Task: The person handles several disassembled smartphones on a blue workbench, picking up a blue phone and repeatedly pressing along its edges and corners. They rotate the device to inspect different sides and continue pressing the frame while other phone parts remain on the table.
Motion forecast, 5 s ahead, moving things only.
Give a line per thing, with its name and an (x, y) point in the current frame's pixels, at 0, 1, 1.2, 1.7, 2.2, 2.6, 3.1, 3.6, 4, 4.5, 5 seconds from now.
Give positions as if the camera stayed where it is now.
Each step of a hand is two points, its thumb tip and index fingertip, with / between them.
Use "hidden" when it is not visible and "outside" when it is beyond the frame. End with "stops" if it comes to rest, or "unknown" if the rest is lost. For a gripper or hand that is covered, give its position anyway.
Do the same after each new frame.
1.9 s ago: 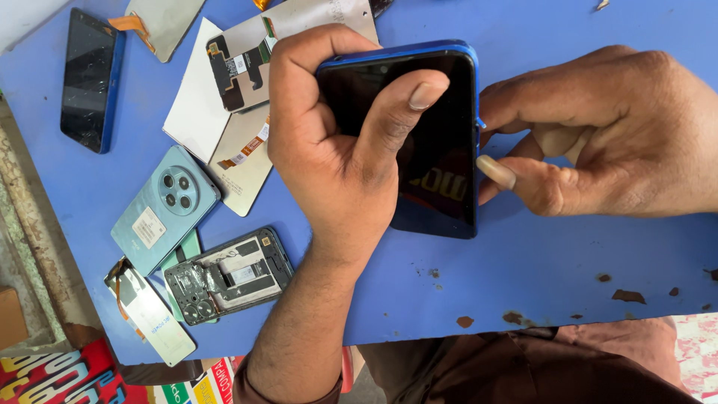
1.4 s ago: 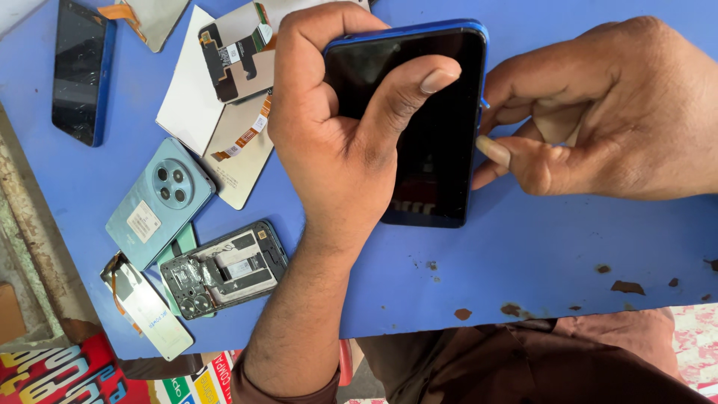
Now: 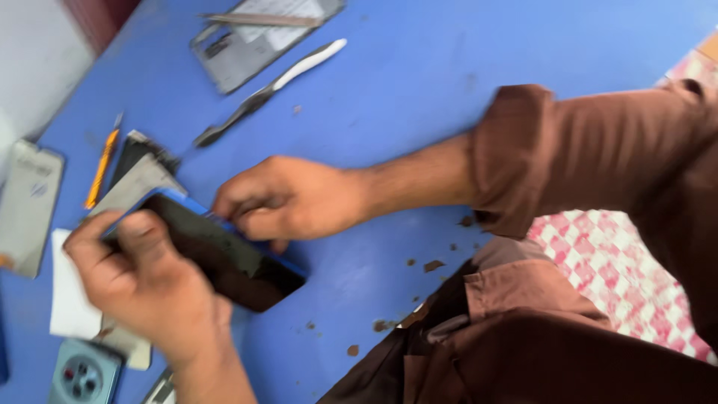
blue smartphone with black patterned back: (211, 249) (105, 236) (111, 237) (197, 195) (200, 186) (195, 190) (198, 193) (198, 195) (205, 198) (221, 237) (221, 232)
left hand: (138, 216)/(139, 223) (104, 323)/outside (67, 310)/(44, 203) (165, 254)/(133, 222) (174, 240)/(162, 240) (164, 241)/(132, 233) (176, 241)/(154, 241) (173, 238)/(165, 237) (166, 237)/(169, 236) (209, 291)/(122, 223) (194, 266)/(116, 219)
right hand: (243, 231)/(219, 230) (211, 285)/(144, 162) (235, 269)/(139, 172) (258, 217)/(233, 180) (252, 210)/(228, 173) (260, 211)/(246, 171) (253, 215)/(225, 176) (242, 219)/(205, 181) (242, 206)/(212, 174) (250, 218)/(229, 228) (258, 219)/(259, 209)

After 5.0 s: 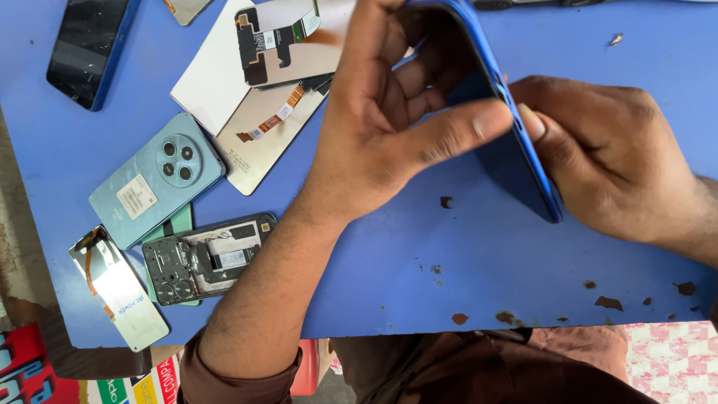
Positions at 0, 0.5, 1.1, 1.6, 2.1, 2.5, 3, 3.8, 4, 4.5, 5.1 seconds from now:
blue smartphone with black patterned back: (494, 107) (451, 111) (434, 115) (443, 119) (438, 118) (431, 122) (434, 118) (442, 117) (464, 135) (426, 120) (366, 137)
gray and white toothbrush: (567, 2) (567, 2) (567, 2) (567, 2) (567, 2) (567, 2) (567, 2) (567, 2) (567, 2) (567, 2) (539, 9)
left hand: (487, 126)/(431, 1) (466, 106)/(414, 29) (478, 113)/(411, 36) (487, 121)/(420, 40) (492, 110)/(418, 33) (493, 109)/(414, 15) (503, 103)/(420, 2) (507, 118)/(417, 33) (525, 146)/(428, 42) (458, 90)/(387, 41) (312, 41)/(343, 39)
right hand: (531, 121)/(504, 108) (507, 152)/(489, 135) (508, 156)/(491, 130) (505, 157)/(481, 138) (514, 150)/(486, 141) (511, 149)/(481, 148) (511, 147)/(485, 144) (510, 153)/(495, 132) (514, 148)/(494, 128) (571, 70)/(551, 53) (563, 23)/(565, 18)

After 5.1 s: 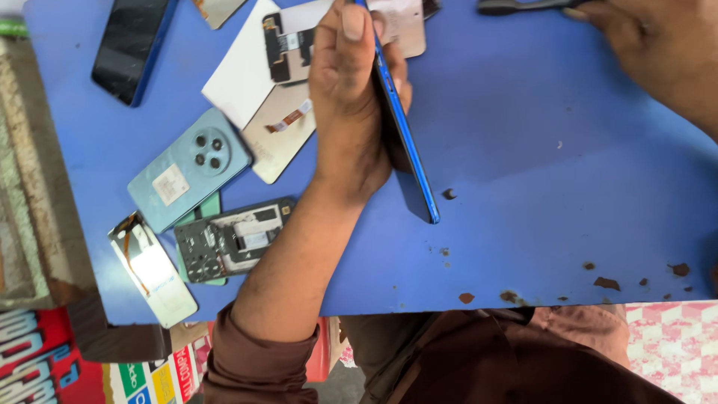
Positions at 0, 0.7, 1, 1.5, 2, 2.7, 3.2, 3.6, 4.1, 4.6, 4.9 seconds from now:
blue smartphone with black patterned back: (395, 112) (407, 116) (419, 111) (440, 88) (451, 138) (453, 140) (458, 139) (460, 143) (462, 149) (466, 154) (469, 155)
gray and white toothbrush: (555, 3) (529, 69) (583, 73) stops
left hand: (355, 23)/(377, 25) (362, 21)/(385, 54) (364, 22)/(380, 42) (377, 38)/(352, 41) (371, 96)/(357, 124) (372, 111)/(361, 133) (372, 111)/(364, 131) (368, 114)/(361, 133) (374, 107)/(371, 122) stops
right hand: (578, 18)/(580, 13) (534, 74)/(522, 62) (525, 89)/(515, 49) (533, 135)/(502, 62) (517, 148)/(461, 126) (507, 164)/(471, 90) (513, 163)/(469, 107) (515, 161)/(493, 176) (512, 167)/(467, 144) (517, 154)/(475, 147) (520, 146)/(477, 159)

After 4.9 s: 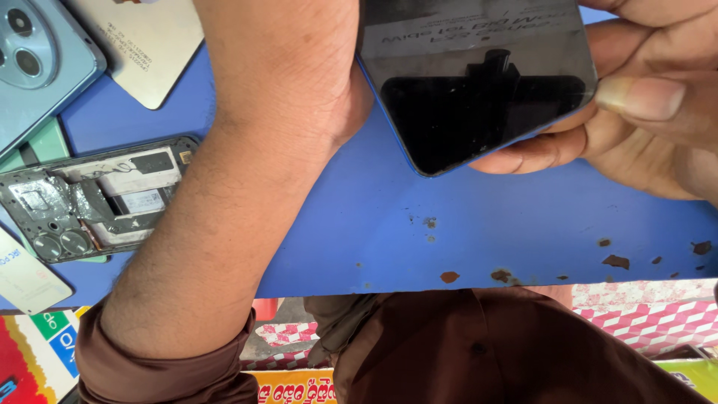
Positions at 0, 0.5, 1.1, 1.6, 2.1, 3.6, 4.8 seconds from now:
blue smartphone with black patterned back: (471, 62) (476, 57) (477, 51) outside outside outside outside
right hand: (597, 56)/(490, 71) (589, 54)/(490, 42) (620, 38)/outside outside outside outside outside

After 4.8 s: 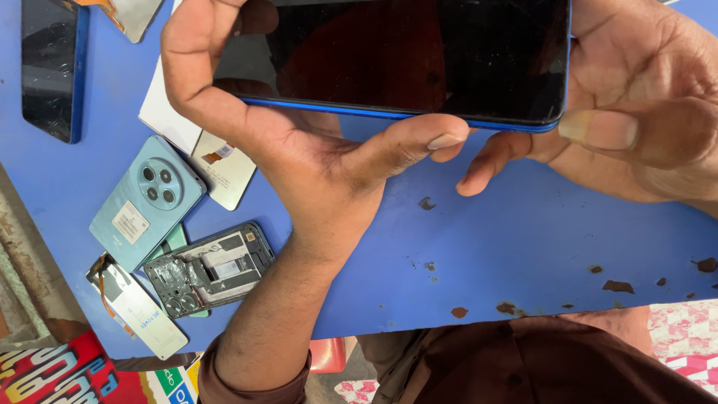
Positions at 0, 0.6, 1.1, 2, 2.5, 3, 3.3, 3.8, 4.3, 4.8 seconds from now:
blue smartphone with black patterned back: (393, 54) (397, 40) (392, 36) (384, 41) (372, 21) (368, 15) (367, 17) (372, 11) (374, 47) (392, 47)
left hand: (433, 117)/(254, 22) (407, 105)/(249, 25) (388, 94)/(249, 18) (244, 67)/(186, 27) (190, 36)/outside (201, 41)/outside (200, 40)/outside (208, 48)/outside (218, 31)/outside (230, 29)/outside
right hand: (551, 128)/(485, 0) (573, 75)/(503, 36) (628, 74)/(612, 98) (615, 89)/(493, 25) (573, 89)/outside (576, 74)/outside (584, 80)/outside (558, 77)/(503, 46) (549, 108)/(473, 50) (481, 152)/outside

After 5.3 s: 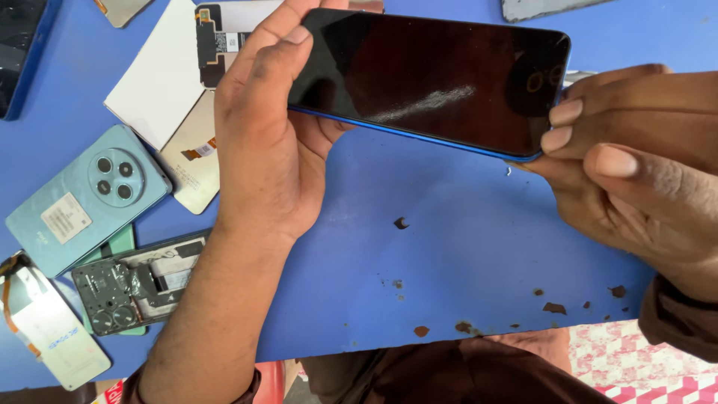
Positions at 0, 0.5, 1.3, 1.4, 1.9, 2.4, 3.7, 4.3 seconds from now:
blue smartphone with black patterned back: (426, 84) (469, 44) (471, 38) (472, 36) (474, 45) (495, 49) (521, 83) (511, 99)
left hand: (295, 47)/(327, 4) (389, 104)/outside (394, 93)/(348, 14) (391, 95)/(341, 20) (406, 108)/(331, 50) (423, 108)/(350, 78) (449, 197)/(447, 61) (446, 191)/(449, 79)
right hand: (548, 168)/(553, 144) (611, 88)/(705, 35) (581, 92)/outside (585, 97)/outside (595, 65)/outside (611, 53)/outside (601, 106)/outside (604, 92)/(678, 46)

